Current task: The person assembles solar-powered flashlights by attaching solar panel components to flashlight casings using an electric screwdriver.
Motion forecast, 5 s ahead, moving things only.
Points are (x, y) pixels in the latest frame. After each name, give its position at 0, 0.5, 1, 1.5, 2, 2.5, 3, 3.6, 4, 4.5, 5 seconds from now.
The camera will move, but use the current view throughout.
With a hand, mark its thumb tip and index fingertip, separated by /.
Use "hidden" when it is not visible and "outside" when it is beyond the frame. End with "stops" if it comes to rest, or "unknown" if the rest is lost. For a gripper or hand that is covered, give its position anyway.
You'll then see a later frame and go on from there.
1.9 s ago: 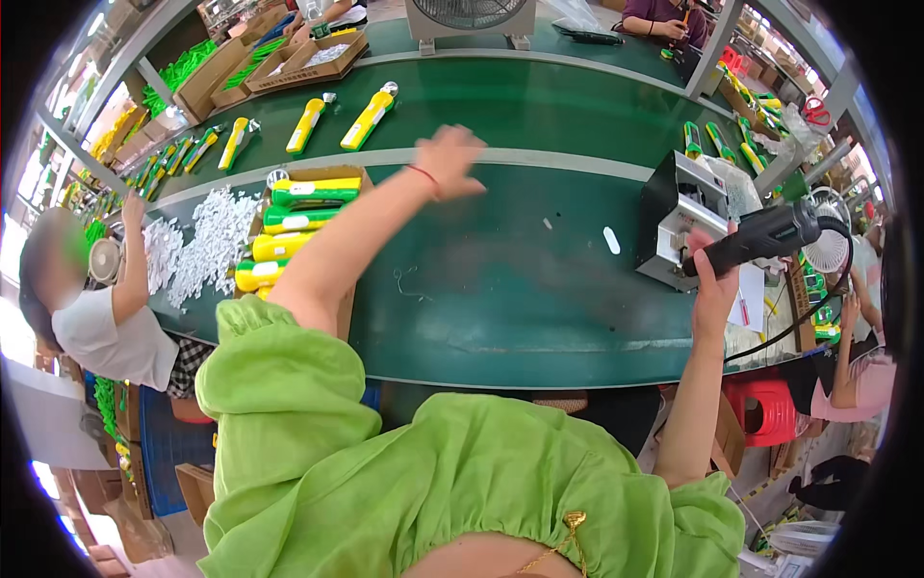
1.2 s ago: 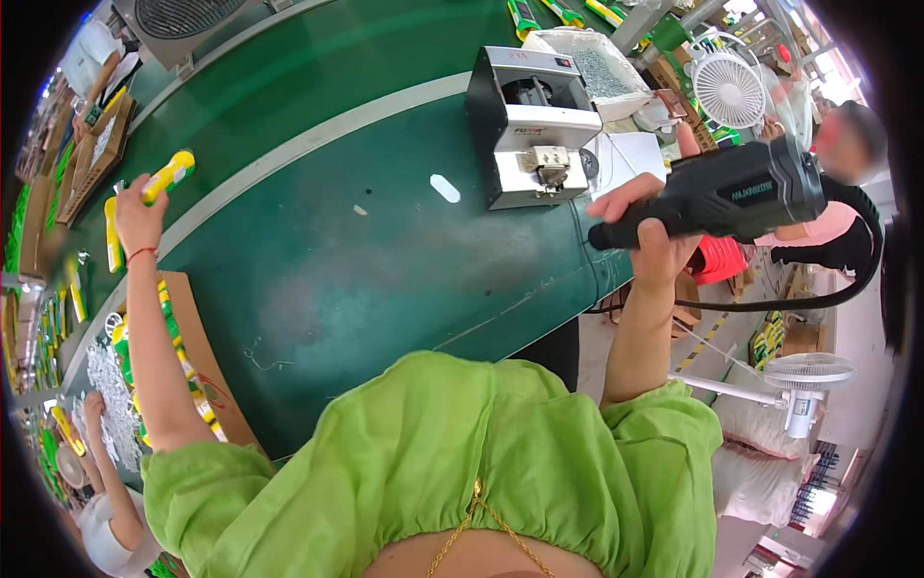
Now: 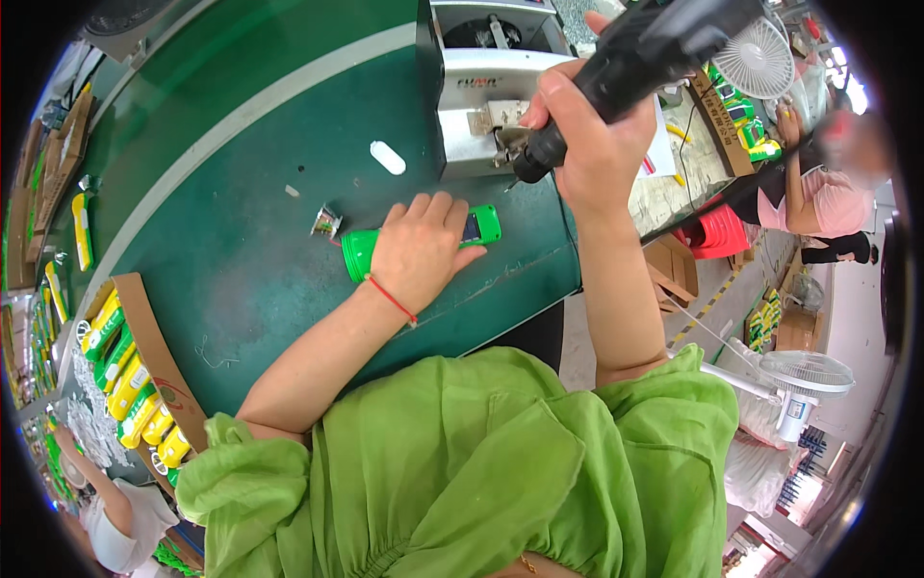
black electric screwdriver: (635, 72) (618, 99) (602, 106) (684, 120) (656, 61) (638, 147) (607, 151) (680, 163) (669, 71) (598, 84) (581, 99)
green and yellow solar flashlight: (422, 240) (421, 242) (420, 240) (409, 233) (404, 234) (403, 233) (404, 228) (423, 230) (475, 222) (486, 220) (481, 220)
left hand: (475, 255)/(461, 212) (477, 255)/(458, 219) (475, 251)/(461, 207) (464, 242)/(450, 201) (458, 241)/(439, 200) (457, 237)/(442, 198) (435, 248)/(425, 184) (368, 282)/(366, 226) (429, 269)/(417, 210) (455, 260)/(442, 206) (455, 260)/(442, 206)
right hand: (545, 82)/(582, 26) (514, 129)/(557, 67) (499, 143)/(537, 92) (593, 94)/(657, 47) (553, 65)/(586, 37) (516, 162)/(574, 91) (492, 173)/(544, 113) (557, 156)/(628, 91) (555, 68)/(599, 39) (487, 122)/(529, 48) (460, 140)/(504, 102)

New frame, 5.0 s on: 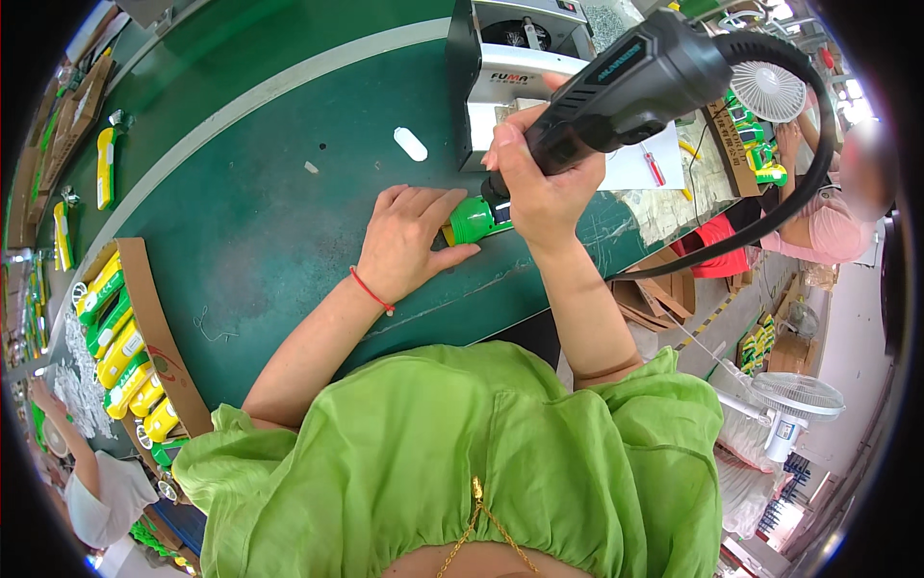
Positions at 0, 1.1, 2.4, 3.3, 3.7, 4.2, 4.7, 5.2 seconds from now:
black electric screwdriver: (614, 104) (696, 91) (650, 147) (661, 160) (652, 166) (637, 176) (606, 204) (645, 173)
green and yellow solar flashlight: (502, 212) (496, 198) (485, 202) (483, 195) (485, 202) (480, 207) (480, 210) (255, 138)
left hand: (471, 251)/(464, 196) (449, 243)/(450, 186) (452, 239)/(453, 185) (473, 231)/(470, 215) (460, 240)/(462, 197) (461, 241)/(462, 201) (474, 245)/(475, 197) (234, 175)/(221, 141)
right hand: (496, 130)/(541, 99) (604, 79)/(661, 43) (526, 158)/(586, 84) (532, 163)/(606, 86) (525, 166)/(599, 97) (510, 175)/(571, 121) (503, 193)/(575, 141) (558, 171)/(617, 109)

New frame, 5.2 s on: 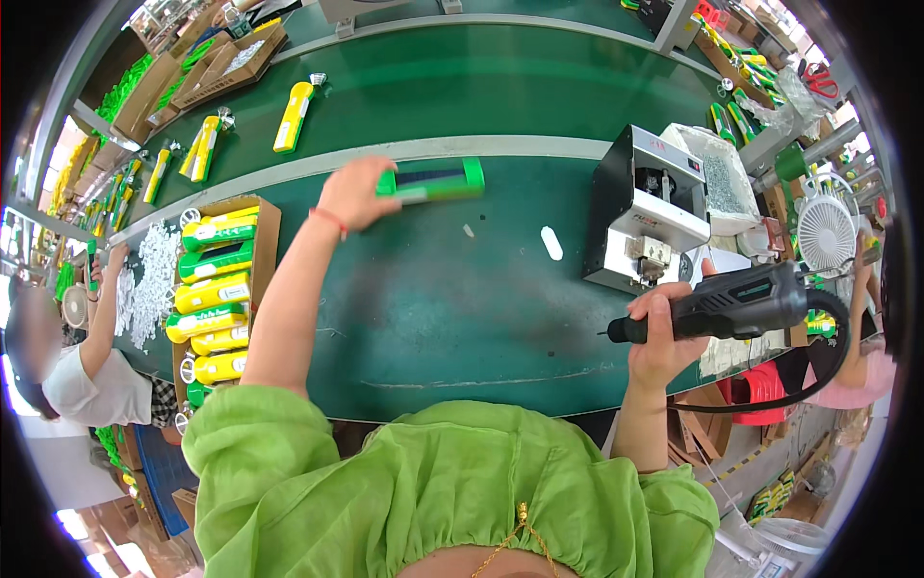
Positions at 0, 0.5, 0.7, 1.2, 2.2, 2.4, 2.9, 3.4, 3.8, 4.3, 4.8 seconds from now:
black electric screwdriver: (715, 309) (733, 325) (742, 306) (766, 256) (689, 245) (682, 250) (677, 243) (760, 285) (760, 241) (708, 214) (743, 282)
green and yellow solar flashlight: (422, 182) (500, 96) stops
green and yellow solar flashlight: (293, 116) (293, 116) (299, 116) (523, 259) (536, 301) (536, 301) (540, 297) (559, 301) (577, 299) stops
left hand: (394, 204)/(392, 170) (403, 76)/(363, 70) (303, 145)/(281, 128) (478, 268)/(508, 212) (569, 334)/(574, 295) (569, 335)/(573, 298) (560, 331)/(565, 294) (578, 326)/(588, 290) (539, 322)/(555, 276) (519, 311)/(538, 277) (518, 308)/(540, 277)
right hand: (661, 297)/(707, 260) (683, 301)/(740, 276) (690, 288)/(740, 262) (713, 239)/(753, 210) (613, 254)/(647, 227) (612, 254)/(652, 226) (605, 255)/(638, 234) (686, 260)/(724, 234) (693, 230)/(712, 226) (689, 194)/(713, 160) (673, 277)/(718, 239)

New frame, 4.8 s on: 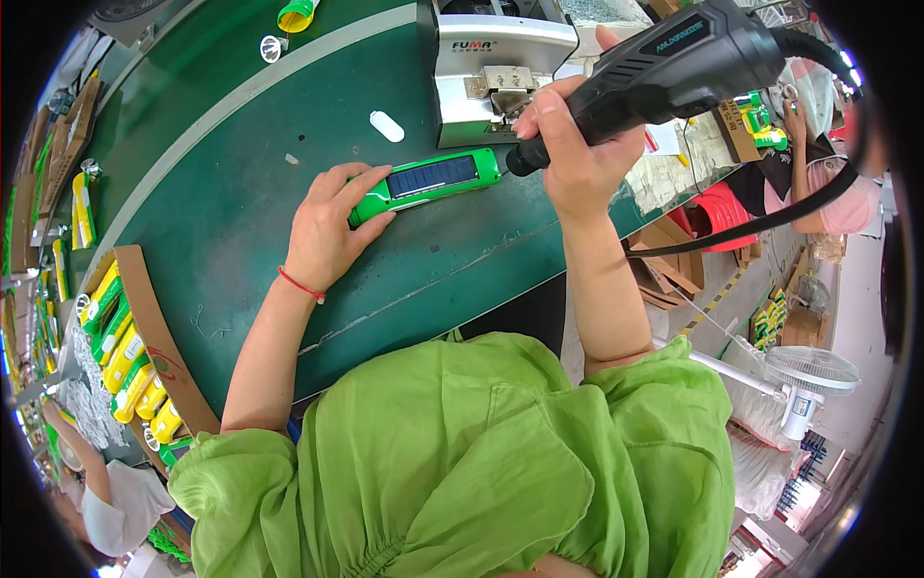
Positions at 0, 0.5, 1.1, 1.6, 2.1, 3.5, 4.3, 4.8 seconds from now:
black electric screwdriver: (657, 79) (623, 109) (610, 124) (654, 21) (591, 26) (668, 35) (602, 117) (568, 168)
green and yellow solar flashlight: (424, 184) (422, 185) (421, 184) (452, 182) (478, 179) (477, 173) (461, 177) (457, 185)
left hand: (382, 215)/(388, 169) (382, 220)/(389, 172) (381, 226)/(390, 174) (414, 223)/(418, 170) (456, 223)/(439, 171) (436, 217)/(430, 168) (439, 215)/(434, 167) (443, 222)/(436, 168)
right hand: (545, 99)/(599, 36) (520, 122)/(567, 74) (513, 136)/(567, 76) (546, 30)/outside (476, 71)/(521, 3) (555, 30)/outside (462, 140)/(522, 63) (454, 169)/(502, 103)

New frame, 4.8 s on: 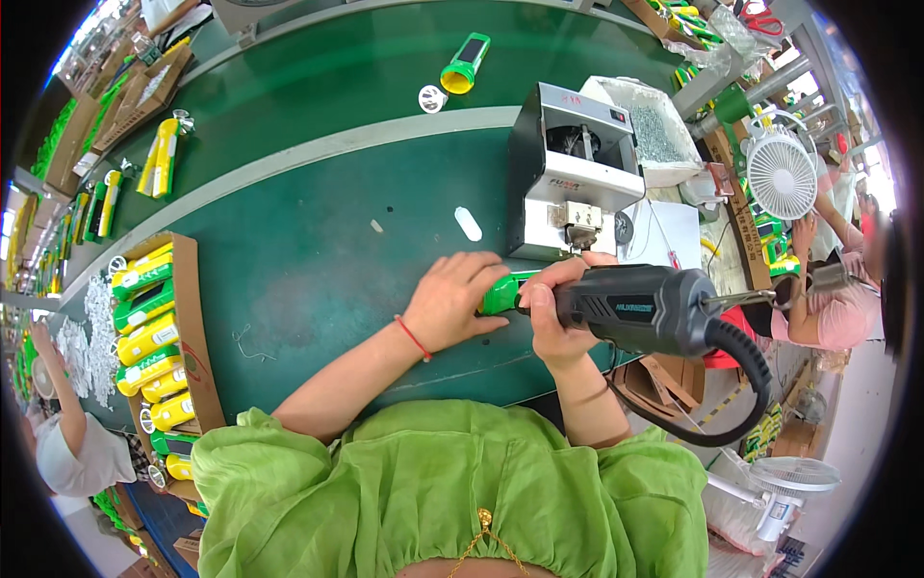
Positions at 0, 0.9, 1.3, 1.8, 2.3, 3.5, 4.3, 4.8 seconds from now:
black electric screwdriver: (624, 306) (634, 248) (711, 290) (720, 258) (707, 197) (626, 208) (710, 237) (661, 194)
green and yellow solar flashlight: (523, 290) (324, 94) (361, 76) stops
green and yellow solar flashlight: (165, 156) (165, 156) (165, 156) (186, 123) (432, 299) (453, 291) (467, 277) (466, 280)
left hand: (501, 318)/(508, 272) (328, 135)/(304, 121) (225, 129)/(186, 125) (188, 146)/(162, 143) (462, 332)/(501, 291) (506, 323)/(508, 280) (497, 304)/(504, 261) (496, 306)/(502, 264)
right hand: (537, 287)/(588, 245) (556, 255)/(617, 193) (666, 294)/(716, 236) (642, 244)/(711, 204) (628, 189)/(659, 166) (547, 225)/(582, 189) (652, 209)/(688, 179) (603, 209)/(626, 164)

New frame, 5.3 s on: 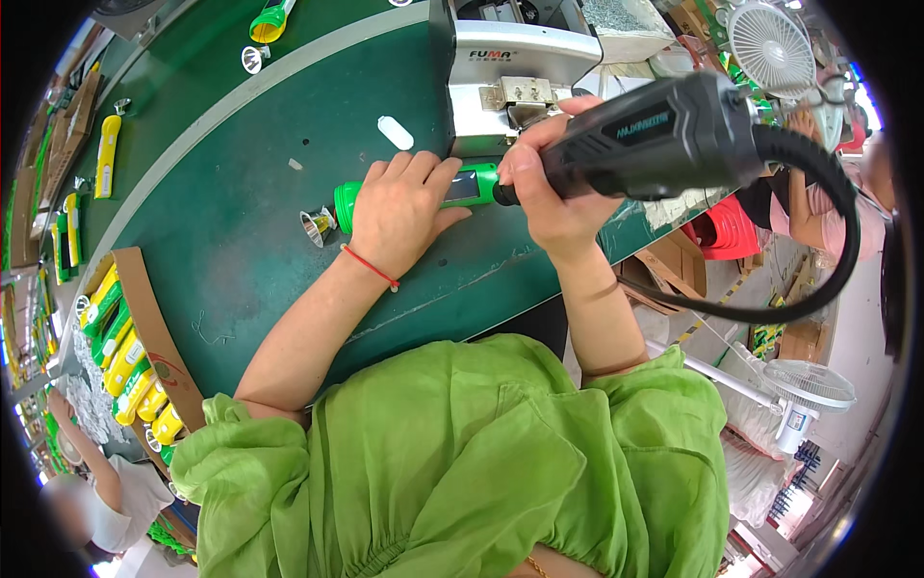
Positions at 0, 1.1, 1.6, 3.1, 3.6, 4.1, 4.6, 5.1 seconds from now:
black electric screwdriver: (635, 142) (717, 130) (629, 17) (700, 106) (672, 29) (656, 135) (607, 212) (681, 206)
green and yellow solar flashlight: (416, 197) (456, 195) (501, 195) (504, 193) (485, 187) (477, 189) (468, 198) (378, 230)
left hand: (459, 215)/(457, 166) (409, 242)/(408, 184) (452, 236)/(445, 183) (457, 235)/(452, 184) (438, 228)/(430, 175) (445, 226)/(443, 172) (450, 233)/(446, 177) (351, 259)/(347, 205)
right hand: (523, 148)/(569, 93) (609, 100)/(665, 42) (557, 30)/outside (588, 93)/(644, 36) (555, 39)/outside (508, 149)/(568, 65) (480, 198)/(529, 141) (545, 196)/(622, 96)

